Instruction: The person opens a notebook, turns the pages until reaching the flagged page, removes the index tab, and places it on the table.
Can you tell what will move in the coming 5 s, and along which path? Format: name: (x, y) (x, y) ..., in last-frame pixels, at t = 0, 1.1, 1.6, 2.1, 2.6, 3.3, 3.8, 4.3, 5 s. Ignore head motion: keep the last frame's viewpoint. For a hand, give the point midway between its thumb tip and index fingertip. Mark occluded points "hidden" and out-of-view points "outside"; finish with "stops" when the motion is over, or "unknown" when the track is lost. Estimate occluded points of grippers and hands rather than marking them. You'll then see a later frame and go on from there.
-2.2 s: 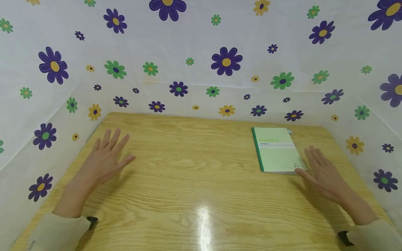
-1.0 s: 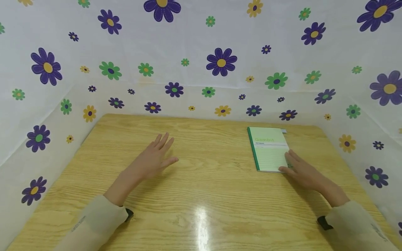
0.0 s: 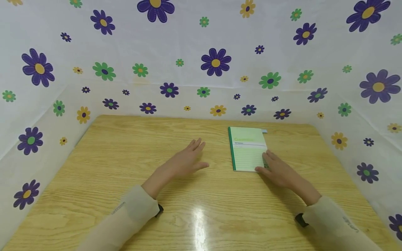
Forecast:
green notebook: (249, 149) (228, 149) (224, 149) (219, 149) (213, 149) (206, 150) (206, 154) (206, 160) (208, 170)
left hand: (208, 152) (217, 156) (213, 158) (207, 158) (200, 159) (193, 160) (191, 163) (191, 170) (192, 182)
right hand: (259, 160) (239, 160) (235, 160) (232, 160) (228, 160) (223, 162) (222, 166) (223, 174) (226, 185)

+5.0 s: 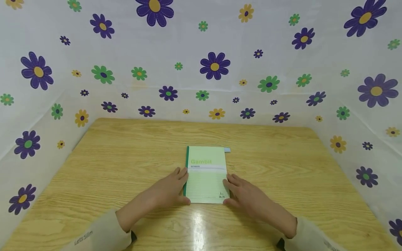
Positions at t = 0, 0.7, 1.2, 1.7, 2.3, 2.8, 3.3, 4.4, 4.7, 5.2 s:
green notebook: (207, 174) (208, 184) (209, 189) (209, 189) (209, 188) (209, 187) (207, 187) (204, 189) (200, 189) (190, 188)
left hand: (191, 186) (191, 197) (191, 203) (191, 203) (191, 203) (193, 194) (201, 174) (196, 166) (182, 165) (161, 170)
right hand: (225, 189) (225, 201) (227, 206) (229, 200) (228, 198) (225, 190) (222, 182) (202, 184) (215, 183) (225, 189)

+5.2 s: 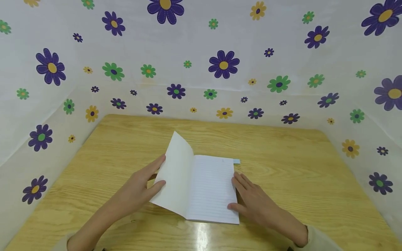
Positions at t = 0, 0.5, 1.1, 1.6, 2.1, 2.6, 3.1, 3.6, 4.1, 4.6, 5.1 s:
left hand: (168, 167) (160, 174) (160, 180) (164, 188) (163, 191) (164, 191) unknown
right hand: (230, 189) (231, 190) (231, 189) (231, 189) (231, 189) (230, 190) (227, 196) (226, 195) (226, 180) (227, 171) (213, 176)

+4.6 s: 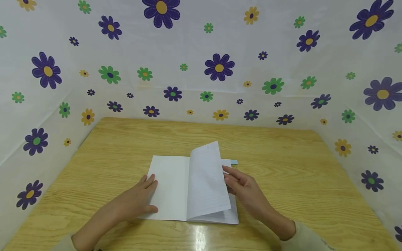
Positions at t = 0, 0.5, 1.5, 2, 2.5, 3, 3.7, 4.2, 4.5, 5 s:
left hand: (160, 194) (162, 190) (164, 169) (161, 166) (175, 190) (172, 194) (172, 194) (166, 191) stops
right hand: (224, 171) (210, 177) (190, 196) (188, 202) (188, 204) (195, 199) (225, 188) stops

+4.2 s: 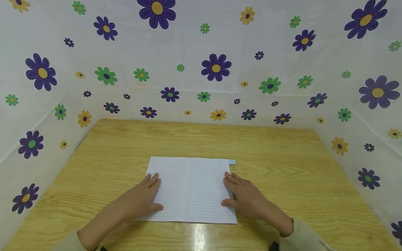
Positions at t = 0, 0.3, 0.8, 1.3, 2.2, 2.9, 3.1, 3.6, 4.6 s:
right hand: (223, 188) (223, 188) (225, 190) (224, 182) (225, 170) (208, 176) (203, 178) (196, 184) (186, 195)

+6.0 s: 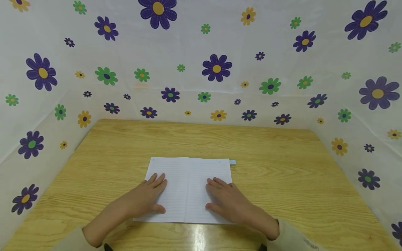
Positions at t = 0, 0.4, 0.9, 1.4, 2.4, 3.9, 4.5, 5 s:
right hand: (207, 193) (222, 189) (224, 191) (224, 193) (224, 176) (200, 174) (189, 180) (183, 187)

